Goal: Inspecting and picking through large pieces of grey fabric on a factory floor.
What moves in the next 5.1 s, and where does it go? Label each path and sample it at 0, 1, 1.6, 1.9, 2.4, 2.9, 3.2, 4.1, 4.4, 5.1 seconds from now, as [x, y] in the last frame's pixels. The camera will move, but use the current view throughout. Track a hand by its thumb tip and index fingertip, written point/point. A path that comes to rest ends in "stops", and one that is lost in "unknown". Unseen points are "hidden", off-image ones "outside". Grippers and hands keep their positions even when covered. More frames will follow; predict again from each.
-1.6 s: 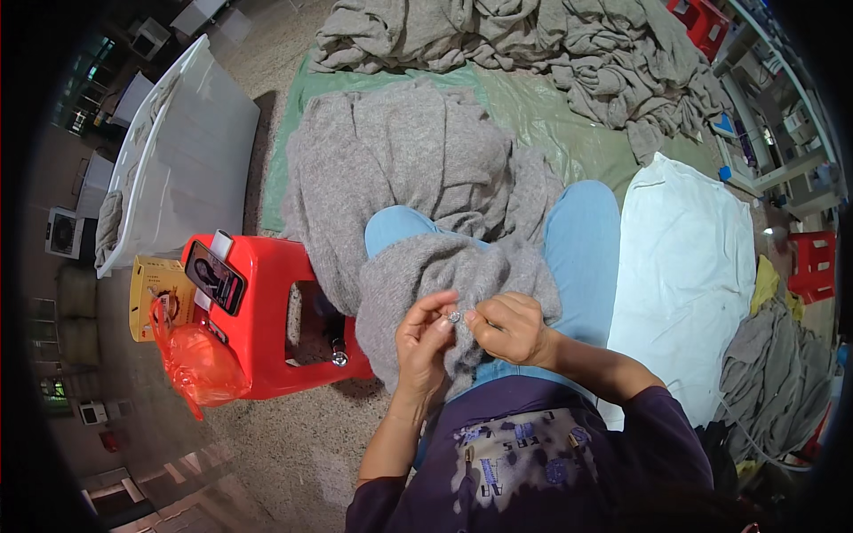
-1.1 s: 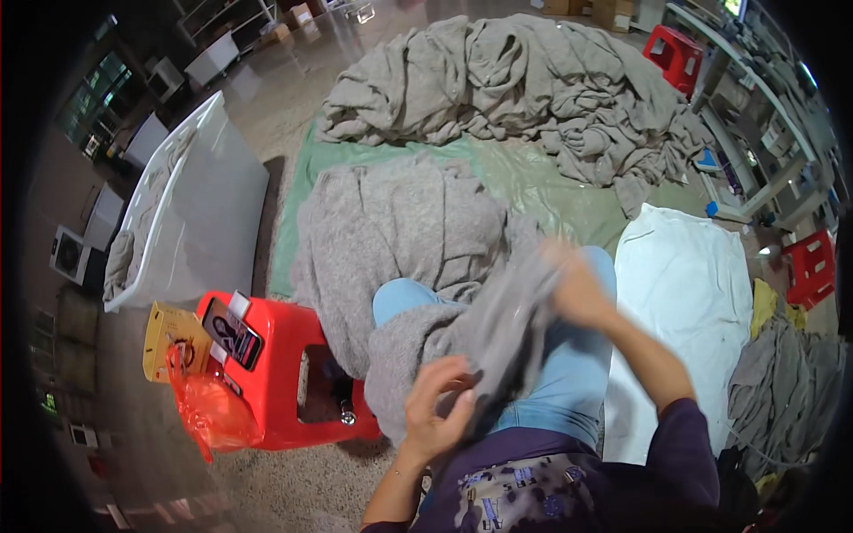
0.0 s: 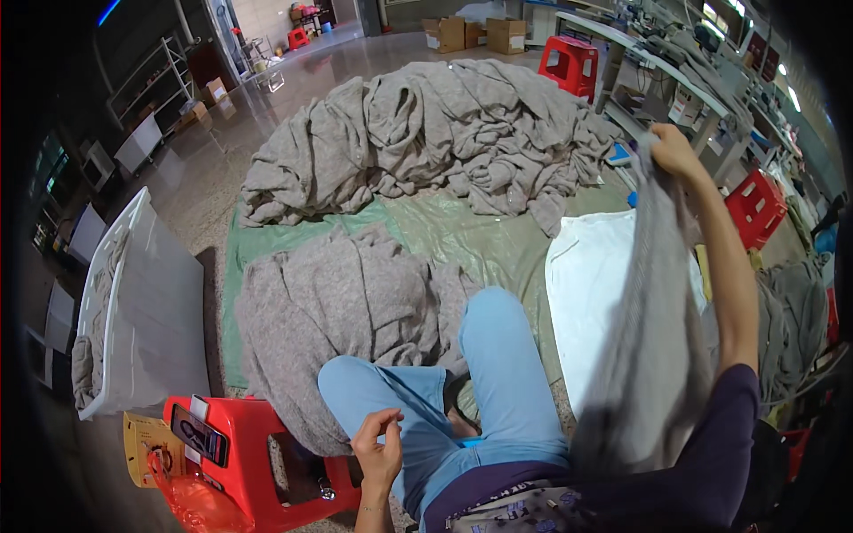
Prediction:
grey knit garment: [327, 306] [315, 357] [301, 372] [304, 361] [318, 362] [369, 357] [435, 385] [446, 430] [404, 461] [406, 456]
left hand: [391, 418]/[395, 411] [360, 422]/[340, 423] [247, 367]/[244, 364] [258, 384]/[219, 374] [322, 382]/[294, 392] [304, 408]/[298, 402] [256, 522]/[231, 490] [347, 444]/[340, 442] [414, 440]/[417, 424] [408, 437]/[403, 429]
right hand: [654, 139]/[651, 137] [469, 351]/[468, 351] [356, 425]/[326, 387] [333, 386]/[319, 366] [374, 442]/[376, 432] [593, 279]/[580, 259] [672, 245]/[663, 215] [544, 318]/[543, 304] [430, 443]/[407, 422] [420, 439]/[424, 432]

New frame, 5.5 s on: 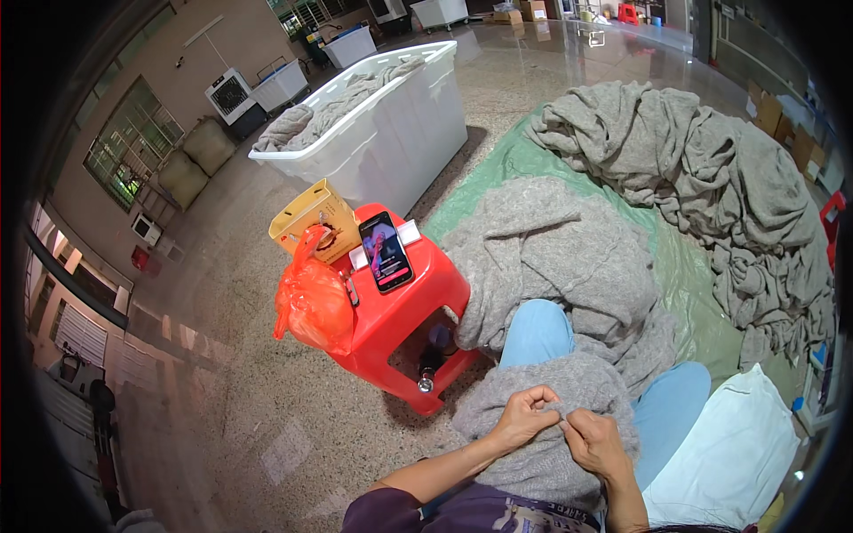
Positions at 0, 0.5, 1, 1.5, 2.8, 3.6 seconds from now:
grey knit garment: [546, 426] [544, 425] [570, 426] [582, 428] [546, 424] [543, 421]
left hand: [556, 417]/[557, 408] [554, 419]/[554, 410] [510, 373]/[519, 363] [553, 391]/[556, 380] [559, 419]/[564, 412] [549, 410]/[552, 403]
right hand: [563, 426]/[576, 431] [560, 434]/[573, 435] [643, 424]/[652, 411] [583, 497]/[571, 480] [575, 423]/[577, 409] [563, 417]/[568, 417]

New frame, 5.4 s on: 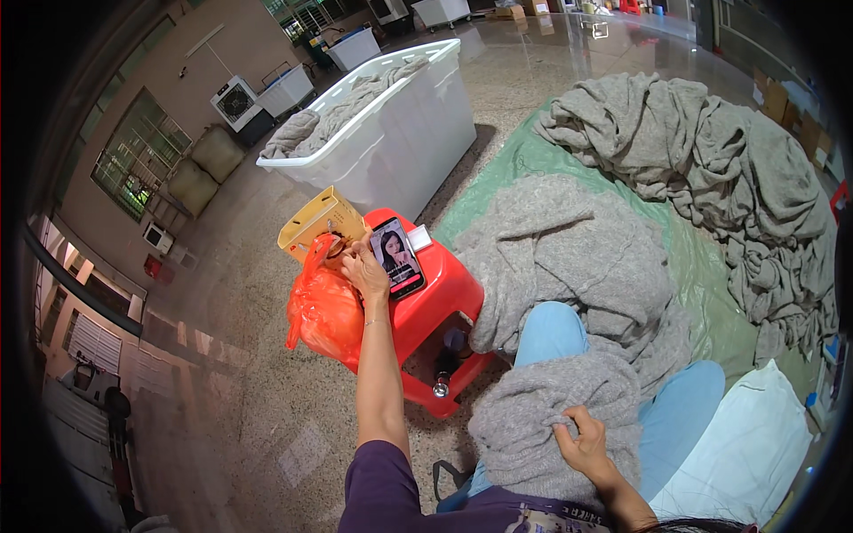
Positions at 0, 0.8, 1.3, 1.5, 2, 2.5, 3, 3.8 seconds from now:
left hand: [357, 242]/[367, 232] [353, 253]/[371, 247] [379, 262]/[392, 263] [379, 262]/[392, 262] [360, 267]/[371, 256] [367, 260]/[387, 255] [360, 261]/[381, 254] [365, 260]/[386, 258]

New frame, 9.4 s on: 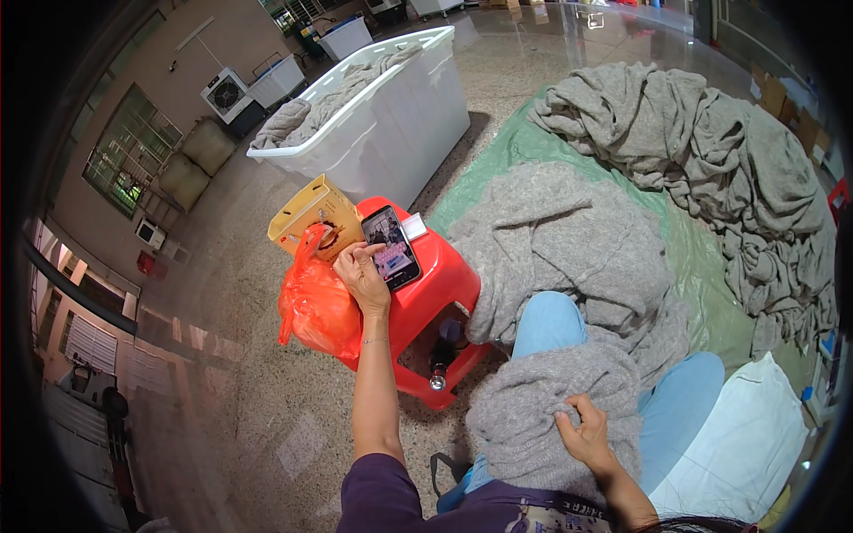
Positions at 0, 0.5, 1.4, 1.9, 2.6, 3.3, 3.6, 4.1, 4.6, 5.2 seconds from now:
left hand: [358, 249]/[379, 247] [352, 250]/[367, 245] [373, 240]/[380, 217] [361, 246]/[364, 221] [370, 240]/[381, 216] [370, 262]/[374, 243] [373, 280]/[387, 261] [374, 280]/[385, 261] [367, 274]/[369, 255] [368, 273]/[371, 258]

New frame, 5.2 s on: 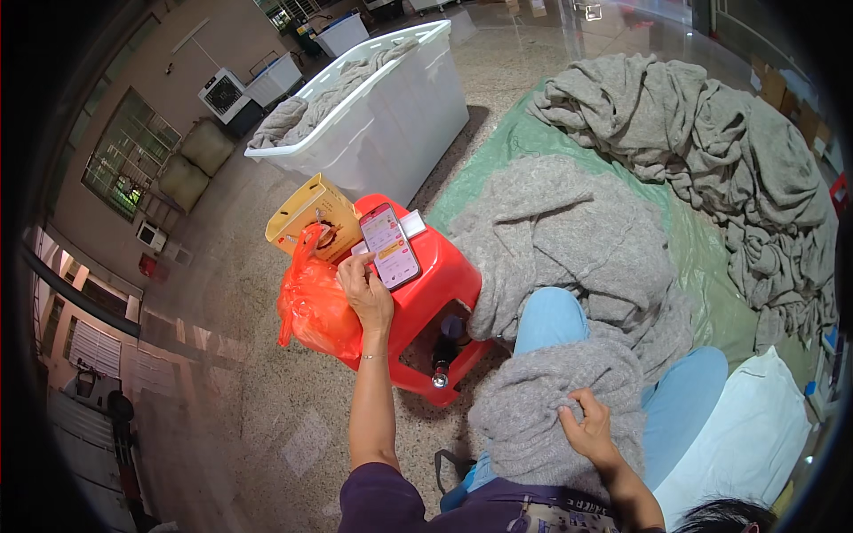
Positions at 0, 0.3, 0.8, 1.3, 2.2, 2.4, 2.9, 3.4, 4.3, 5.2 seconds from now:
left hand: [367, 272]/[370, 256] [368, 271]/[371, 256] [368, 271]/[371, 257] [370, 285]/[375, 261] [404, 284]/[407, 275] [403, 282]/[406, 276] [357, 275]/[362, 259] [370, 273]/[382, 260] [368, 272]/[375, 257] [372, 273]/[363, 250]

